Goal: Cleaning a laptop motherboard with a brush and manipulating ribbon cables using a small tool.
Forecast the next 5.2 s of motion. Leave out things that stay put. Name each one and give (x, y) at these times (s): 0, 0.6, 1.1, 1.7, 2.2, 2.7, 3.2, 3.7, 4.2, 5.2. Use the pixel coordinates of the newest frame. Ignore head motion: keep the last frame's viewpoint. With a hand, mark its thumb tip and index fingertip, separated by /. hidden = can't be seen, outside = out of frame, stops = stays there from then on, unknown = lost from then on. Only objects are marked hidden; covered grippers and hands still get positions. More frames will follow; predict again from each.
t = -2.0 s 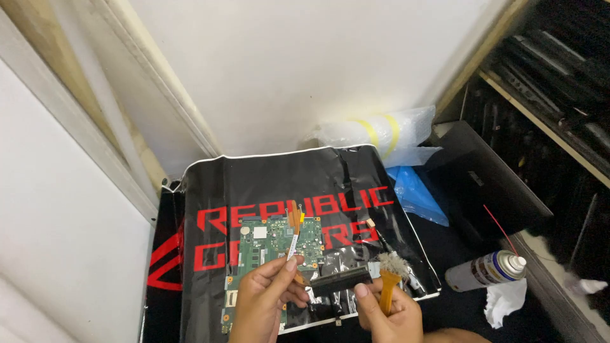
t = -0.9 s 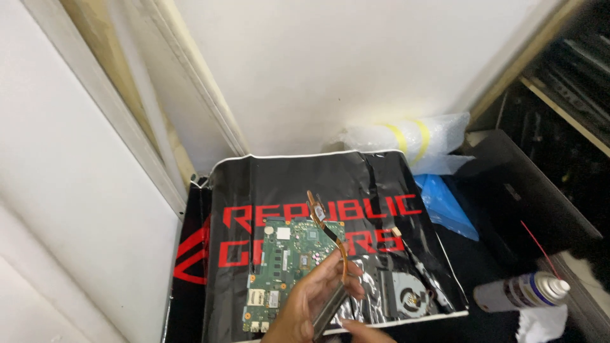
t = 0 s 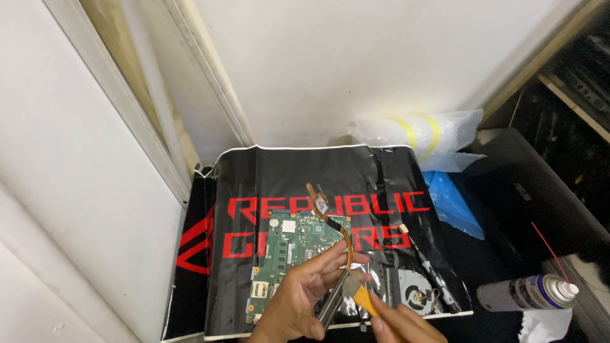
copper heat pipe with black fin heatsink: (350, 250) (340, 244) (339, 241) (339, 242) (343, 243) (343, 243) (344, 245) (352, 248) (359, 253) (358, 251)
small brush with orange handle: (365, 300) (345, 337) outside (373, 299) (370, 298) (372, 285) (372, 288) (353, 313) (361, 317) (364, 328)
left hand: (316, 335)/(351, 242) outside/(339, 234) (323, 342)/(336, 230) outside/(338, 232) outside/(343, 235) outside/(345, 234) outside/(344, 238) (306, 309)/(353, 245) (312, 318)/(360, 253) (316, 324)/(357, 251)
right hand: (375, 316)/(373, 296) outside/(352, 329) outside (385, 316)/(372, 291) (383, 316)/(368, 294) (381, 307)/(372, 280) (384, 308)/(374, 288) (366, 331)/(352, 309) (373, 336)/(360, 313) outside/(367, 321)

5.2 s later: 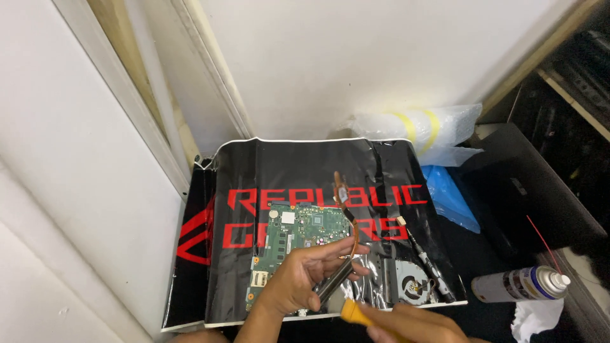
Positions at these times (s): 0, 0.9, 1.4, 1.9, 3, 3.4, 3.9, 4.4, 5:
copper heat pipe with black fin heatsink: (356, 240) (353, 239) (357, 244) (359, 248) (349, 235) (348, 250) (362, 256) (344, 233) (346, 234)
small brush with orange handle: (360, 315) (390, 300) (366, 279) (378, 296) (360, 310) (403, 254) (416, 251) (406, 265) (409, 298)
left hand: (314, 310)/(355, 241) (294, 310)/(350, 241) (291, 306)/(355, 247) (293, 309)/(355, 252) (308, 312)/(345, 236) (360, 331)/(352, 234) (334, 260)/(359, 267) (334, 259)/(346, 253) (326, 252)/(342, 259)
right hand: (374, 334)/(363, 308) (402, 320)/(399, 296) (392, 301)/(367, 276) (400, 315)/(379, 296) (381, 328)/(370, 317) (393, 270)/(393, 260) (379, 252)/(375, 245) (414, 285)/(414, 258) (445, 309)/(426, 303)

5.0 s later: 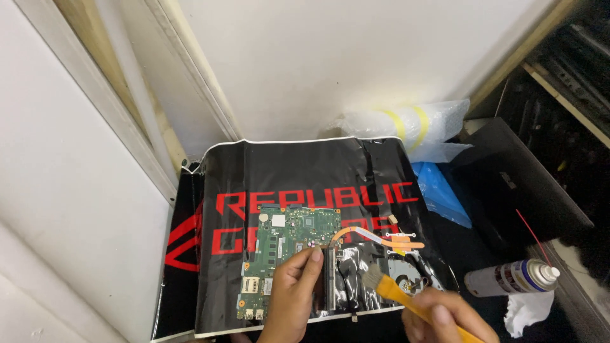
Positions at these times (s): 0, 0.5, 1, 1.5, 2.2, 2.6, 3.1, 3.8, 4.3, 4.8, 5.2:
copper heat pipe with black fin heatsink: (338, 235) (328, 228) (322, 226) (326, 226) (327, 228) (323, 228) (323, 228) (320, 226) (324, 227) (327, 232) (320, 227)
small brush with orange handle: (403, 298) (367, 276) (360, 279) (361, 274) (362, 279) (369, 275) (365, 277) (371, 266) (372, 263) (369, 264) (359, 270)
left hand: (319, 254)/(335, 260) (317, 255)/(332, 250) (318, 260)/(330, 246) (318, 262)/(333, 249) (321, 264)/(336, 250) (318, 263)/(333, 250) (318, 263)/(333, 248) (315, 260)/(328, 246) (319, 262)/(328, 247) (320, 266)/(330, 254) (316, 261)/(327, 251)
right hand: (439, 308)/(420, 302) (379, 304)/(370, 279) (370, 311)/(359, 292) (369, 302)/(352, 290) (371, 306)/(356, 298) (379, 308)/(363, 296) (375, 306)/(359, 299) (378, 298)/(362, 287) (379, 293)/(362, 282) (374, 295)/(358, 284) (366, 300)/(350, 292)

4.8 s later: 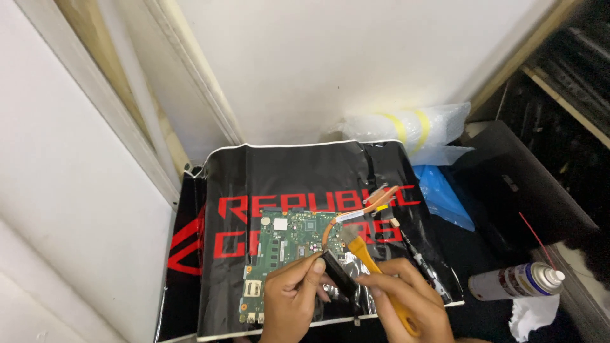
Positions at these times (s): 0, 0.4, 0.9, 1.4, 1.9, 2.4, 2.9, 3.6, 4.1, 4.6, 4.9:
copper heat pipe with black fin heatsink: (327, 232) (321, 227) (312, 224) (309, 221) (311, 224) (299, 215) (295, 214) (292, 214) stops
small brush with orange handle: (370, 264) (360, 270) (366, 271) (370, 268) (371, 260) (364, 279) (374, 278) (401, 272) (359, 294) (357, 307) (351, 315)
left hand: (321, 267)/(331, 254) (316, 262)/(328, 252) (308, 256)/(323, 246) (306, 254)/(319, 243) (309, 257)/(322, 249) (296, 248)/(312, 242) (292, 246)/(309, 243) (290, 246)/(305, 241) (294, 247)/(306, 241) stops
right hand: (374, 296)/(359, 284) (367, 300)/(351, 293) (371, 300)/(357, 293) (373, 296)/(361, 289) (373, 285)/(362, 275) (373, 308)/(360, 301) (381, 307)/(368, 300) (406, 298)/(394, 291) (369, 318)/(356, 315) (366, 340)/(353, 331) (359, 342)/(350, 331)

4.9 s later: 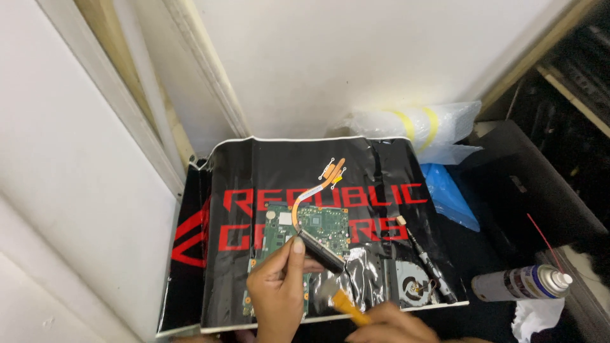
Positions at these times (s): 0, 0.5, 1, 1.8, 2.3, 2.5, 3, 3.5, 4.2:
copper heat pipe with black fin heatsink: (295, 212) (295, 214) (293, 218) (306, 242) (287, 246) (283, 245) (281, 241) (281, 240) (288, 246)
small brush with orange handle: (356, 314) (357, 306) (366, 309) (373, 270) (360, 290) (361, 296) (343, 304) (338, 297) (388, 285)
left hand: (302, 248)/(308, 238) (301, 251)/(308, 238) (302, 255)/(307, 239) (312, 258)/(323, 234) (306, 249)/(319, 253) (300, 247)/(312, 248) (295, 242)/(303, 244) (297, 240)/(305, 243) (304, 245)/(311, 249)
right hand: (364, 341)/(355, 331) (366, 326)/(355, 329) (386, 337)/(371, 331) (373, 278)/(366, 287) (362, 318)/(353, 312) (368, 330)/(357, 320) (348, 327)/(341, 331) (346, 317)/(334, 320) (394, 318)/(382, 309)

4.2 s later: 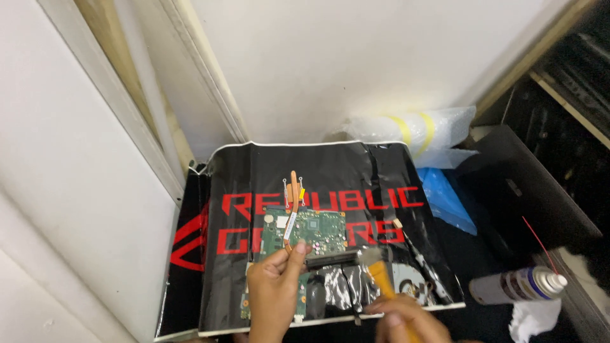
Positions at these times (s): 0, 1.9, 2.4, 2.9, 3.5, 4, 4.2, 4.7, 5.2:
copper heat pipe with black fin heatsink: (288, 248) (283, 255) (284, 253) (282, 253) (295, 260) (296, 253) stops
small brush with orange handle: (385, 286) (359, 268) stops
aerosol spray can with red straw: (516, 286) (539, 292) (475, 313) (416, 332) (409, 332) stops
left hand: (303, 247)/(310, 250) (292, 253)/(308, 260) (299, 254)/(310, 254) (301, 253)/(307, 251) (311, 259)/(311, 244) stops
right hand: (392, 319)/(380, 310) (544, 284)/(592, 294) unknown

